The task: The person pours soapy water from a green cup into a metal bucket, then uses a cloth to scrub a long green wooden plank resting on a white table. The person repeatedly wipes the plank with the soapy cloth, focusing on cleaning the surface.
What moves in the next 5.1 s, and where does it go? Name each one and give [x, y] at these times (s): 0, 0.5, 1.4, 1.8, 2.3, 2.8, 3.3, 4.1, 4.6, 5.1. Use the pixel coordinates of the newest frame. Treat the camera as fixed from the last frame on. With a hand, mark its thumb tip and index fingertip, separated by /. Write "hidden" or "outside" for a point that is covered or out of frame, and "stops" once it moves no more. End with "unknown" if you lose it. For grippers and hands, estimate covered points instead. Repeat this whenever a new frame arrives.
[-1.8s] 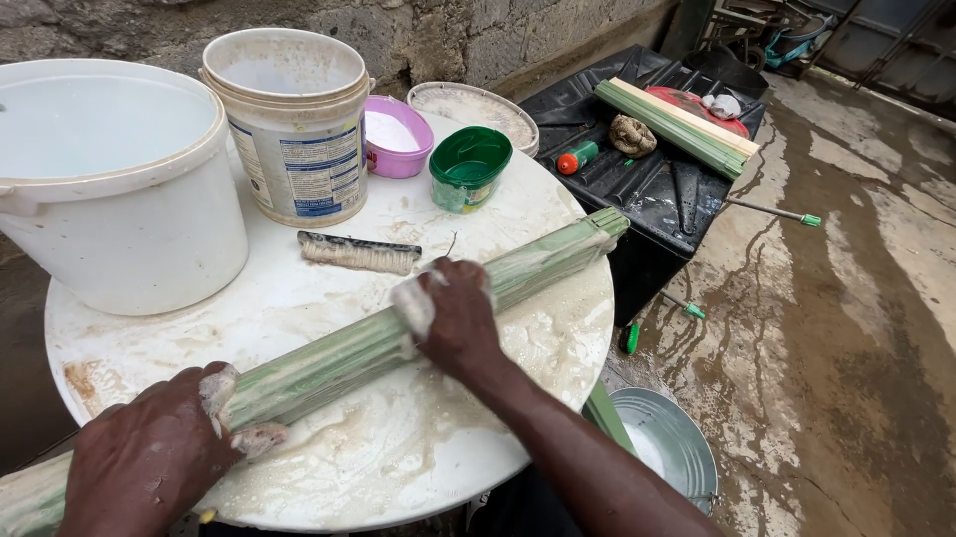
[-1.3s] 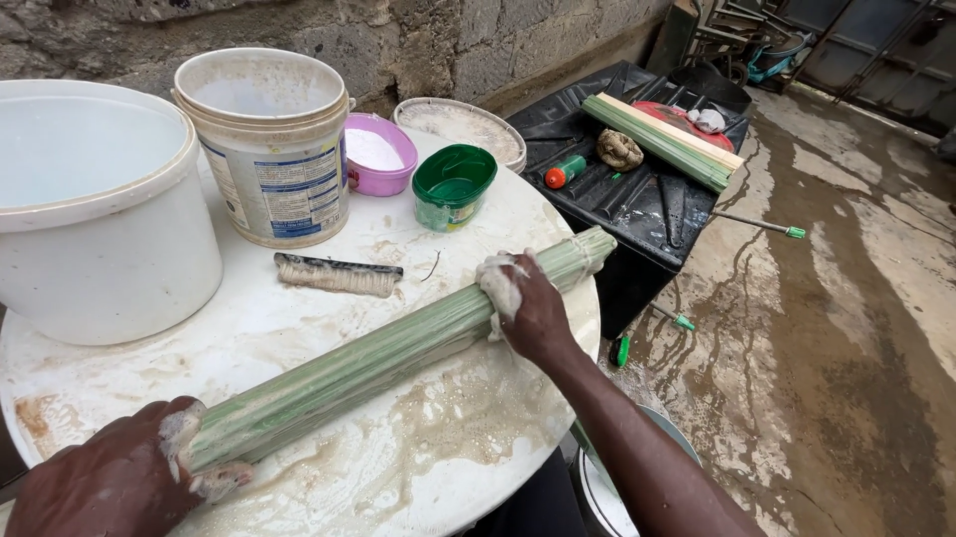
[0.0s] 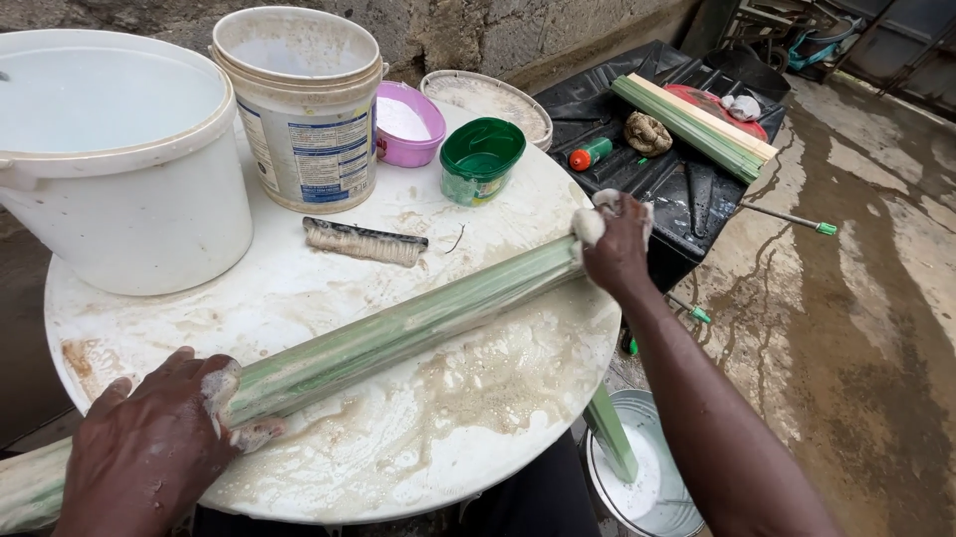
long green plank: [347, 355] [363, 360] [365, 344] [356, 350] [369, 343] [375, 340] [381, 333] [403, 327] [427, 317] [456, 293]
soapy white cloth: [595, 224] [444, 302] [536, 263] [377, 321] [602, 226] [608, 209] [596, 216] [523, 269] [586, 213] [366, 324]
left hand: [283, 423]/[237, 369] [261, 437]/[241, 383] [288, 423]/[251, 379] [284, 427]/[247, 384] [292, 422]/[251, 398] [285, 422]/[256, 392] [289, 409]/[247, 393] [298, 425]/[327, 372] [236, 482]/[150, 376] [277, 454]/[197, 341]
right hand: [580, 220]/[580, 229] [420, 297]/[430, 293] [515, 248]/[535, 249] [360, 348]/[377, 304] [600, 241]/[611, 206] [613, 222]/[606, 206] [591, 228]/[582, 211] [506, 259]/[502, 252] [579, 223]/[596, 217] [355, 336]/[365, 311]

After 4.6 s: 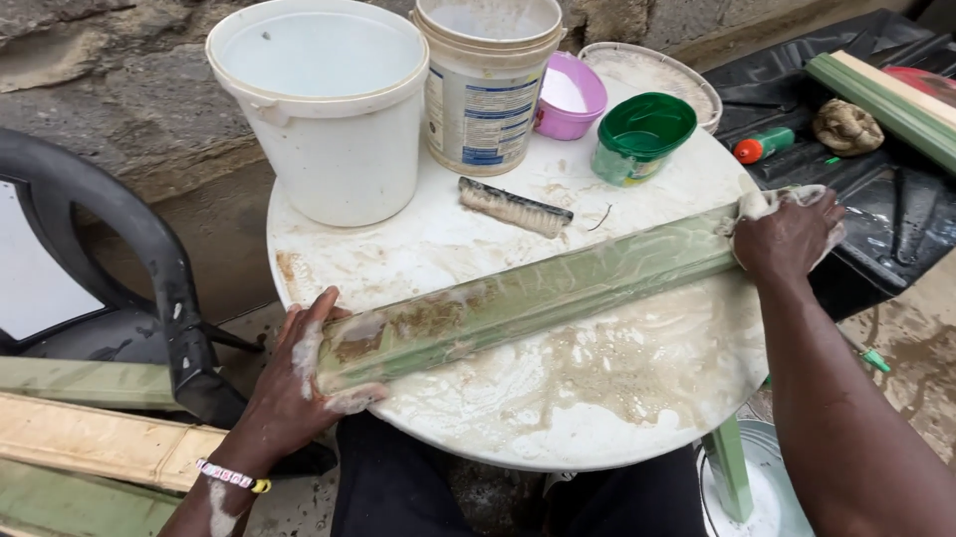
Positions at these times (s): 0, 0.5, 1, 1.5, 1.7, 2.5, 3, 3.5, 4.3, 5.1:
long green plank: [568, 286] [611, 266] [606, 266] [595, 271] [580, 277] [600, 281] [599, 270] [608, 268] [589, 276] [605, 273]
soapy white cloth: [762, 207] [507, 282] [503, 272] [400, 300] [391, 347] [409, 359] [433, 327] [395, 329] [613, 242] [403, 311]
left hand: [384, 392]/[335, 289] [420, 378]/[376, 266] [424, 376]/[384, 305] [422, 375]/[383, 302] [419, 370]/[382, 300] [402, 377]/[383, 312] [415, 376]/[387, 301] [410, 369]/[386, 304] [422, 388]/[389, 304] [411, 371]/[380, 301]
right hand: [751, 218]/[775, 214] [496, 292]/[509, 270] [513, 279]/[522, 272] [418, 312]/[409, 295] [405, 358]/[409, 355] [418, 388]/[412, 347] [440, 367]/[435, 324] [411, 346]/[402, 312] [598, 259]/[612, 235] [412, 329]/[406, 304]

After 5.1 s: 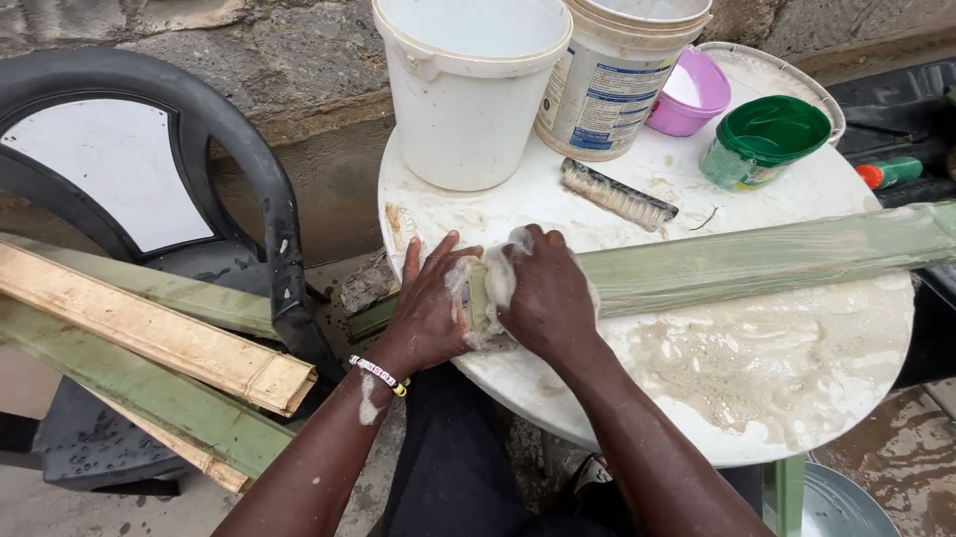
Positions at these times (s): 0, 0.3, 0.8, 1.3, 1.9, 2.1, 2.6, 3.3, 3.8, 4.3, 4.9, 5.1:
long green plank: [717, 267] [712, 264] [718, 273] [636, 283] [584, 286] [579, 279] [591, 287] [585, 282] [584, 286] [563, 287] [572, 284] [574, 282]
soapy white cloth: [503, 274] [490, 297] [738, 236] [540, 271] [763, 244] [558, 267] [880, 243] [844, 258] [783, 247] [787, 243] [832, 241] [607, 278]
left hand: [501, 333]/[480, 262] [496, 335]/[479, 262] [519, 349]/[494, 270] [459, 316]/[424, 220] [557, 332]/[519, 273] [542, 323]/[514, 274] [554, 323]/[515, 280] [551, 324]/[517, 275] [555, 327]/[516, 278] [546, 331]/[516, 252] [552, 334]/[519, 251] [549, 329]/[515, 269]
right hand: [510, 293]/[506, 269] [495, 310]/[498, 293] [737, 245]/[749, 229] [537, 265]/[548, 249] [756, 254]/[760, 247] [566, 283]/[562, 257] [892, 259]/[881, 261] [832, 279]/[853, 245] [770, 278]/[781, 231] [775, 253]/[797, 271] [826, 265]/[850, 228] [579, 272]/[598, 260]

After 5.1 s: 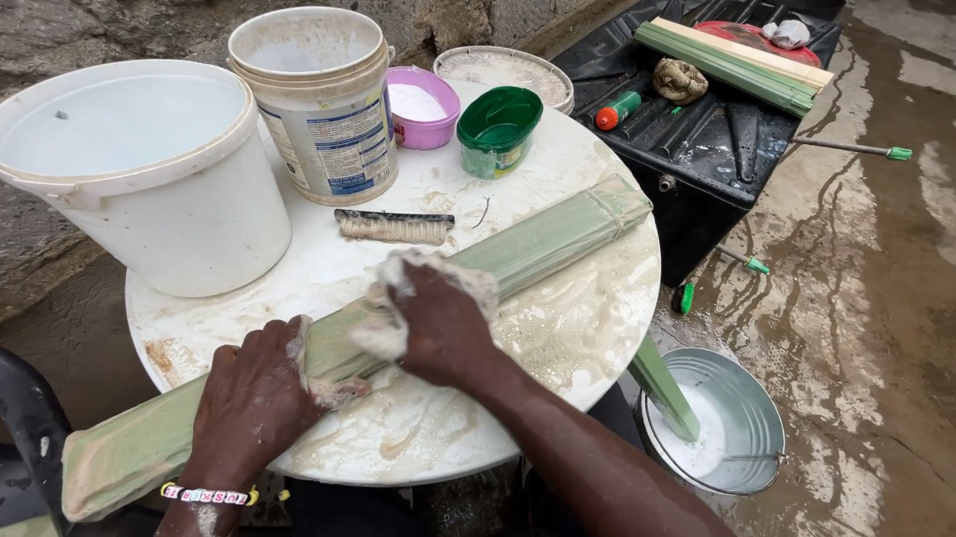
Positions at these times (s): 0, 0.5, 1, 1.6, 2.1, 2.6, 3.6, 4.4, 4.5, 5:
long green plank: [373, 328] [384, 323] [393, 328] [398, 337] [391, 344] stops
soapy white cloth: [388, 316] [526, 219] [551, 210] [389, 326] [365, 347] [570, 221] [620, 194] [641, 189] [656, 186] [665, 180]
left hand: [365, 387]/[310, 343] [365, 385]/[306, 324] [343, 408]/[314, 324] [339, 409]/[300, 358] [319, 391]/[309, 371] [379, 400]/[306, 369] [343, 396]/[300, 371] [366, 400]/[294, 378] [362, 393]/[302, 367] [369, 393]/[301, 365]
right hand: [348, 328]/[381, 300] [530, 242]/[529, 199] [549, 211]/[547, 196] [379, 345]/[371, 293] [341, 374]/[345, 307] [563, 206]/[550, 231] [614, 217]/[606, 184] [635, 201]/[625, 196] [656, 182]/[637, 183] [671, 188]/[655, 183]

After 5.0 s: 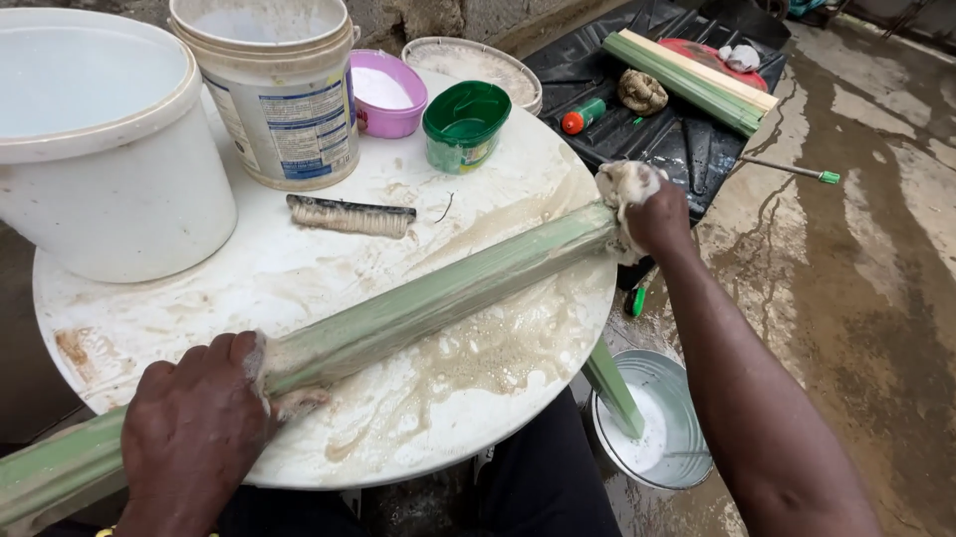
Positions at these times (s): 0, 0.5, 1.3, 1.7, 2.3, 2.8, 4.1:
long green plank: [341, 343] [332, 364] [342, 343] [350, 333] [406, 287] [437, 273] [425, 277]
soapy white cloth: [630, 188] [587, 200] [403, 271] [578, 199] [486, 212] [490, 219] [220, 331]
left hand: [322, 394]/[246, 363] [278, 403]/[255, 365] [322, 391]/[261, 365] [327, 379]/[264, 349] [302, 352]/[301, 306] [222, 415]/[164, 381] [261, 383]/[229, 356]
right hand: [636, 196]/[621, 191] [602, 212]/[598, 222] [382, 264]/[396, 269] [547, 184]/[569, 195] [478, 210]/[483, 201] [477, 209]/[485, 211] [228, 369]/[210, 315]

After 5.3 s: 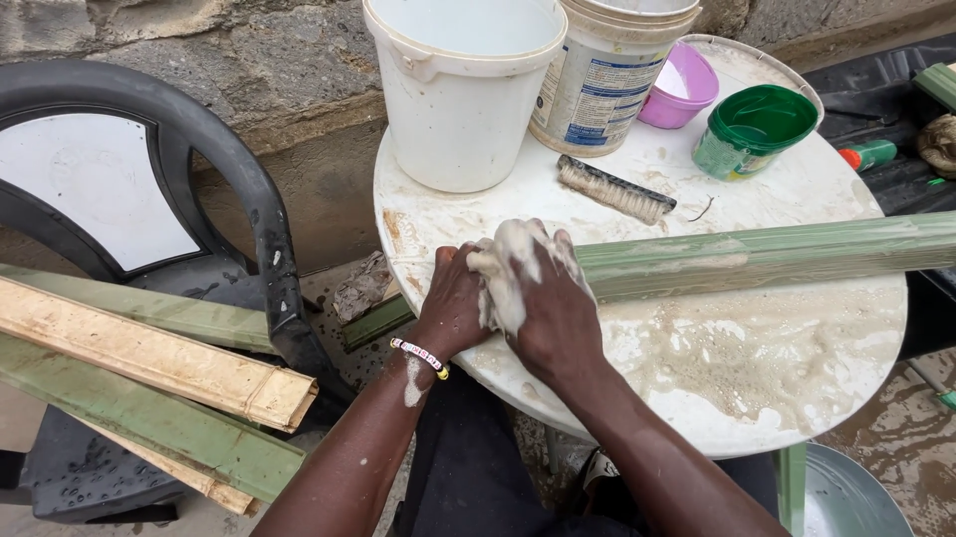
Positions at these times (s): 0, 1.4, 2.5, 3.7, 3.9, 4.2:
soapy white cloth: [505, 272] [512, 250] [596, 269] [512, 255] [652, 248] [652, 258]
left hand: [506, 304]/[497, 284] [514, 304]/[503, 279] [543, 321]/[523, 271] [505, 319]/[494, 260] [500, 322]/[491, 264] [505, 334]/[499, 268]
right hand: [496, 282]/[503, 246] [517, 240]/[529, 243] [604, 246]/[600, 246] [522, 258]/[530, 245] [650, 260]/[671, 238] [661, 229]/[668, 237]

